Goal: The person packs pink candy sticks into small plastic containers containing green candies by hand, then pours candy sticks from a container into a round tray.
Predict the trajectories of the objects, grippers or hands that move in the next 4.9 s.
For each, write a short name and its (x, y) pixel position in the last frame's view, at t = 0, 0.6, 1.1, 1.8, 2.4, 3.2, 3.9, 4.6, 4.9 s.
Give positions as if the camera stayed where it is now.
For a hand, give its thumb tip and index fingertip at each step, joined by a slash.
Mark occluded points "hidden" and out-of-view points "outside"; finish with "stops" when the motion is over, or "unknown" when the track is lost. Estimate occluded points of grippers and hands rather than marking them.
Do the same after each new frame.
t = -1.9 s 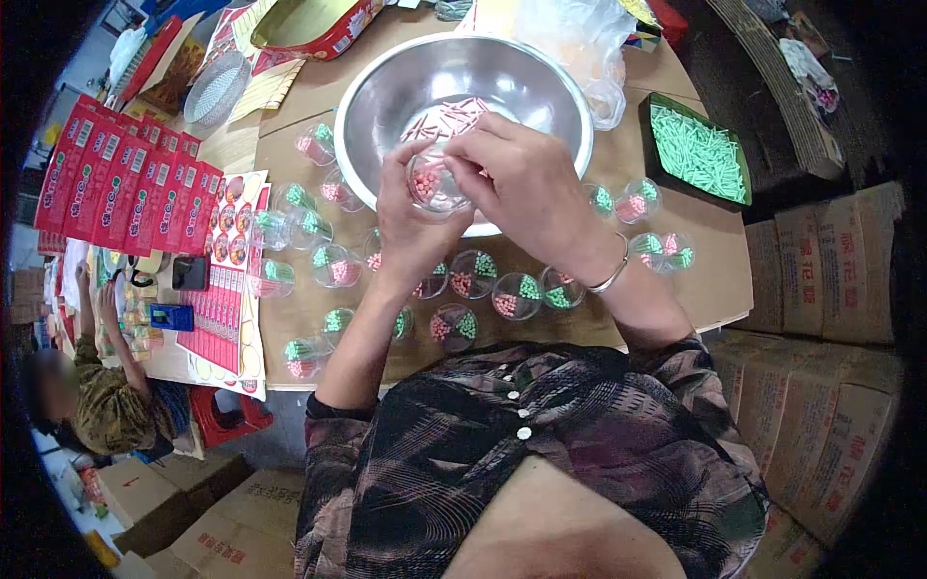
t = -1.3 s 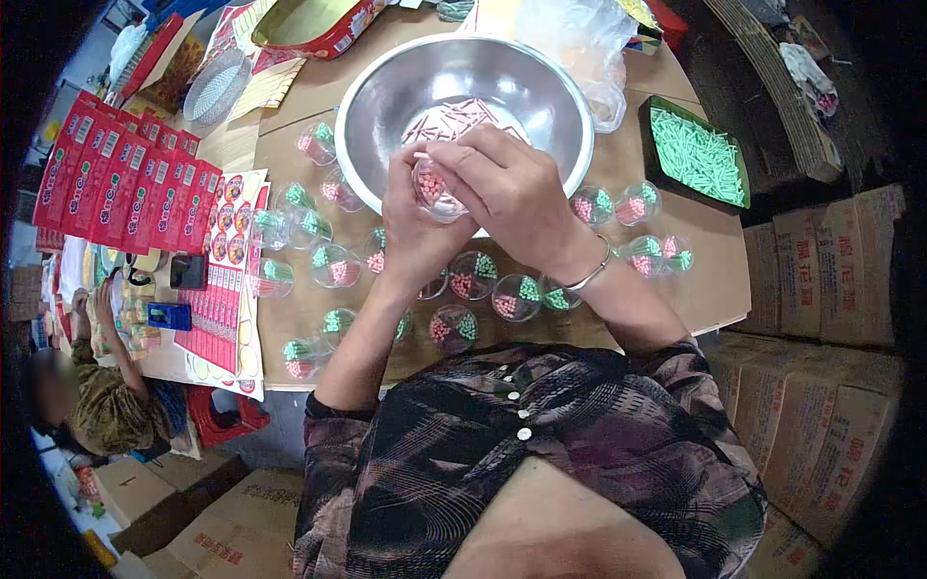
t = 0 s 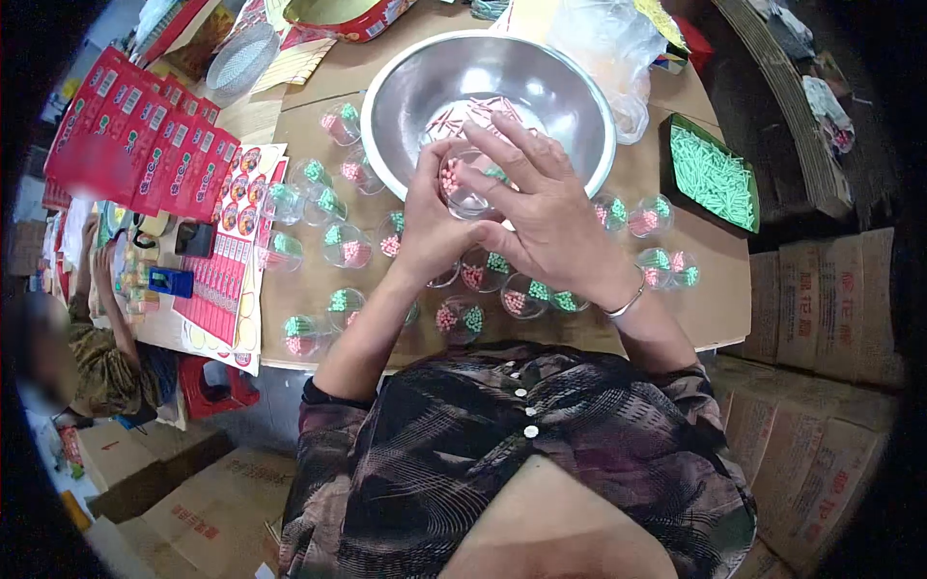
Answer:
clear plastic candy cup: (472, 182) (260, 308) stops
bunch of pink candy sticks: hidden hidden hidden (522, 168) (506, 150) (520, 139) (538, 132) (508, 355) (503, 404)
left hand: (507, 215)/(468, 145) (265, 300)/(239, 293) (449, 194)/(471, 154) (490, 168)/(495, 158) (503, 176)/(479, 110) (523, 180)/(516, 125) (531, 118)/(527, 123) (277, 197)/(250, 170) (290, 207)/(265, 189)
right hand: (465, 226)/(460, 154) (510, 181)/(502, 162) (569, 166)/(570, 160) (557, 158)/(557, 154) (505, 130)/(503, 152) (497, 137)/(498, 151) (544, 114)/(534, 120) (473, 343)/(495, 337) (480, 436)/(502, 412)

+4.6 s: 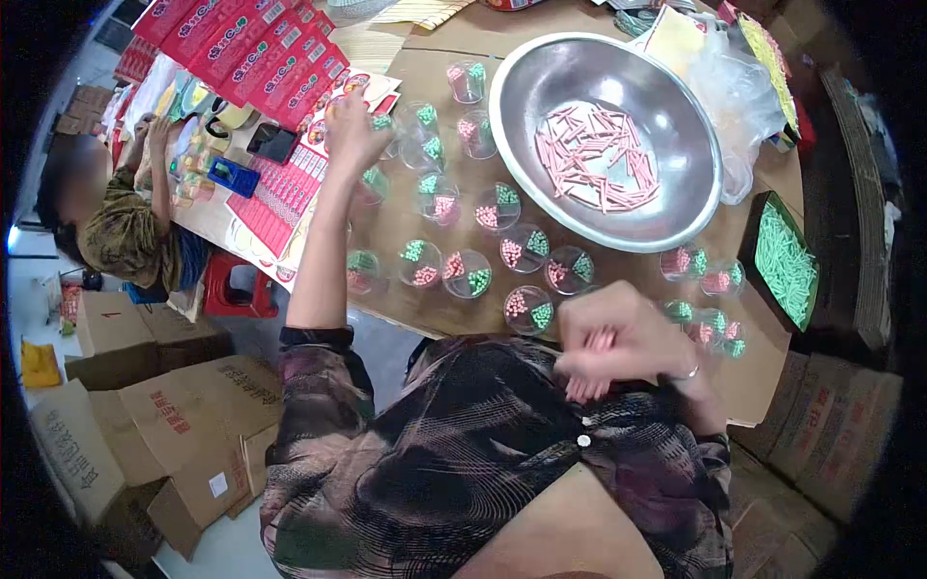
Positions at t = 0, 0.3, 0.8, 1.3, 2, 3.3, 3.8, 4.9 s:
clear plastic candy cup: (381, 136) (381, 135) (546, 162) (623, 215) (629, 210) (355, 118) (374, 138) (374, 138)
bunch of pink candy sticks: (591, 365) (568, 409) (637, 263) (667, 217) (640, 239) hidden hidden hidden
left hand: (383, 128)/(362, 93) (389, 142)/(368, 116) (558, 198)/(547, 114) (639, 259)/(646, 189) (641, 245)/(651, 178) (367, 112)/(342, 101) (552, 148)/(565, 119) (585, 179)/(579, 170)
right hand: (563, 342)/(584, 343) (537, 434)/(563, 416) (606, 239)/(616, 249) (643, 189)/(654, 205) (634, 223)/(652, 238) (672, 189)/(669, 180) (666, 169)/(663, 171) (659, 176)/(652, 174)

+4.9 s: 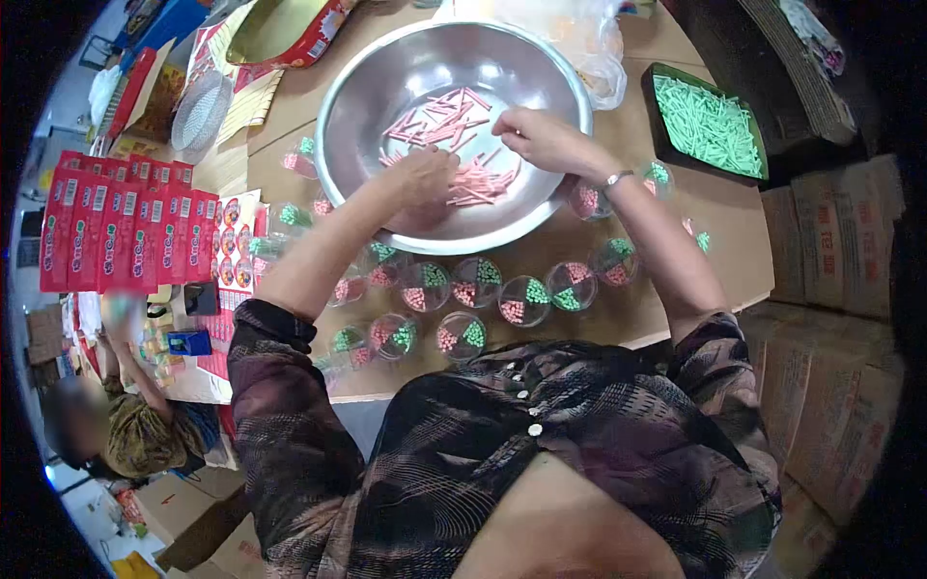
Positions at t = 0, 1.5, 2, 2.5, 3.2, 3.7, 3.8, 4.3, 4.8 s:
bunch of pink candy sticks: (466, 182) (433, 160) (449, 176) (431, 147) (461, 112) (468, 118) (471, 103) (473, 111) (476, 119)
left hand: (450, 182)/(442, 175) (427, 133)/(435, 131) (454, 146)/(459, 142) (416, 111)/(436, 110) (484, 108)/(459, 68) (478, 109)/(445, 74) (480, 111)/(459, 78) (441, 111)/(438, 107) (426, 124)/(431, 131)
right hand: (508, 137)/(505, 137) (442, 150)/(454, 148) (426, 126)/(419, 131) (456, 100)/(442, 98) (465, 92)/(439, 100) (472, 97)/(458, 101) (470, 93)/(461, 100) (460, 102)/(459, 121) (445, 114)/(443, 132)

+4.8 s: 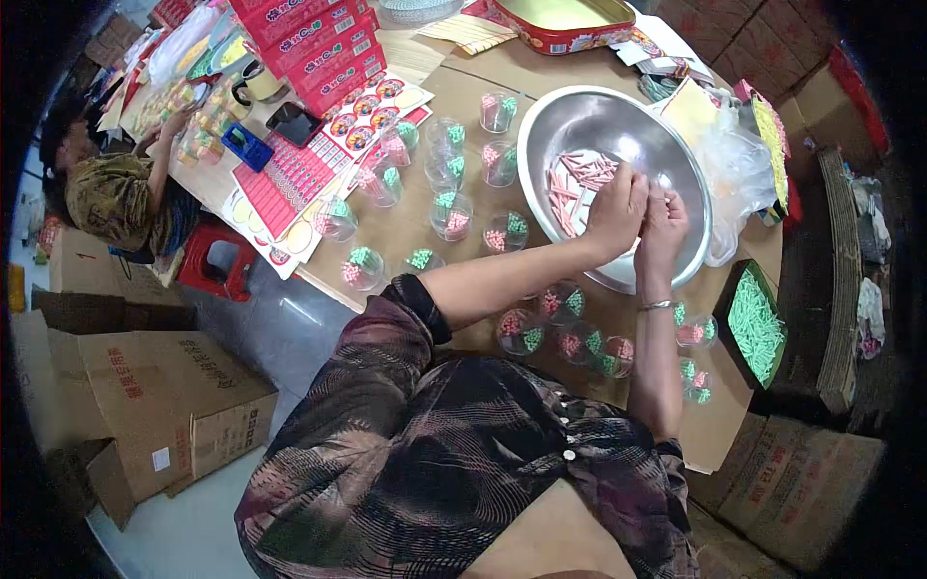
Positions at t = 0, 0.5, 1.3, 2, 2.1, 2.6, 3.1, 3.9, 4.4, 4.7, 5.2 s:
clear plastic candy cup: (446, 168) (446, 168) (446, 168) (473, 141) (518, 163) (609, 241) (619, 242) (608, 249) (623, 240) (578, 193) (557, 209)
bunch of pink candy sticks: (661, 204) (657, 209) (651, 222) (641, 234) (637, 229) (656, 227) (669, 248) (637, 236) (619, 231) (572, 180) (552, 197)
left hand: (642, 181)/(634, 187) (611, 160)/(617, 172) (589, 166)/(580, 141) (494, 167)/(467, 114) (534, 194)/(512, 133) (626, 276)/(628, 210) (635, 282)/(640, 212) (630, 278)/(629, 212) (630, 273)/(633, 205) (590, 228)/(581, 163) (568, 246)/(568, 176)
right hand: (656, 186)/(642, 194) (672, 195)/(664, 201) (669, 196)/(666, 211) (648, 203)/(653, 221) (645, 198)/(648, 216) (639, 199)/(649, 214) (649, 221)/(665, 240) (626, 202)/(635, 196) (679, 232)/(691, 194) (659, 228)/(655, 214) (608, 260)/(609, 257)

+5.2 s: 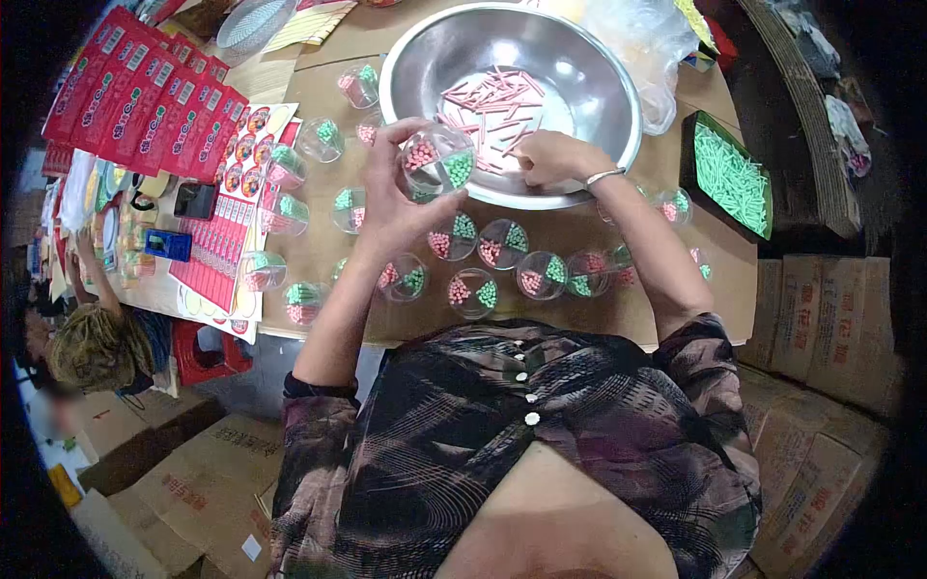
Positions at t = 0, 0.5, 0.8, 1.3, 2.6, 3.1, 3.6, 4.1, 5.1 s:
clear plastic candy cup: (436, 161) (475, 155) (471, 155) (438, 158) hidden hidden hidden (324, 183) (324, 183)
bunch of pink candy sticks: (420, 153) (461, 149) (457, 147) (416, 152) hidden hidden hidden (314, 188) (314, 188)
bunch of pink candy sticks: hidden hidden hidden hidden (458, 125) (459, 144) (453, 110) (434, 111) (493, 133)
left hand: (464, 194)/(426, 123) (497, 188)/(467, 115) (490, 186)/(459, 119) (460, 193)/(423, 126) (434, 126)/(464, 86) (445, 145)/(451, 132) (446, 120)/(446, 116) (460, 100)/(464, 101) (504, 127)/(512, 119)
right hand: (536, 177)/(537, 172) (509, 135)/(512, 128) (513, 134)/(510, 124) (463, 120)/(463, 114) (564, 128)/(561, 131) (545, 145)/(546, 145) (486, 170)/(493, 163) (498, 153)/(502, 154) (499, 126)/(486, 90)

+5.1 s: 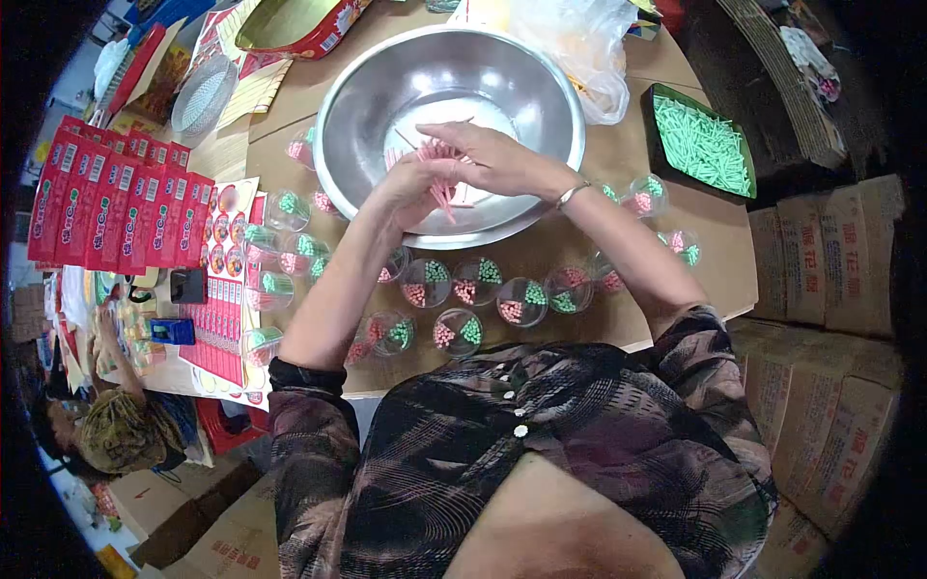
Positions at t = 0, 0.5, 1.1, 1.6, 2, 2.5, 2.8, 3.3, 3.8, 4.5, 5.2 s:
clear plastic candy cup: (287, 210) (287, 210) (287, 210) (287, 210) (287, 210) (284, 208) (299, 189) (457, 214) (482, 225) (491, 230) (473, 218)
bunch of pink candy sticks: (439, 174) (412, 138) (443, 116) (446, 212) (450, 317) (457, 450) (455, 459) (483, 205) (494, 188) (486, 189) (446, 211)
left hand: (449, 163)/(457, 152) (411, 118)/(409, 112) (453, 103)/(446, 85) (426, 117)/(454, 107) (419, 121)/(419, 103) (288, 218)/(271, 205) (318, 214)/(270, 169) (478, 253)/(447, 171) (502, 266)/(484, 194) (505, 276)/(492, 205) (494, 260)/(473, 177)
right hand: (440, 168)/(420, 132) (457, 132)/(456, 112) (482, 87)/(453, 105) (430, 103)/(430, 122) (431, 121)/(427, 141) (439, 463)/(461, 448) (446, 479)/(459, 461) (435, 189)/(464, 194) (444, 188)/(477, 188) (450, 196)/(487, 190) (490, 163)/(464, 146)

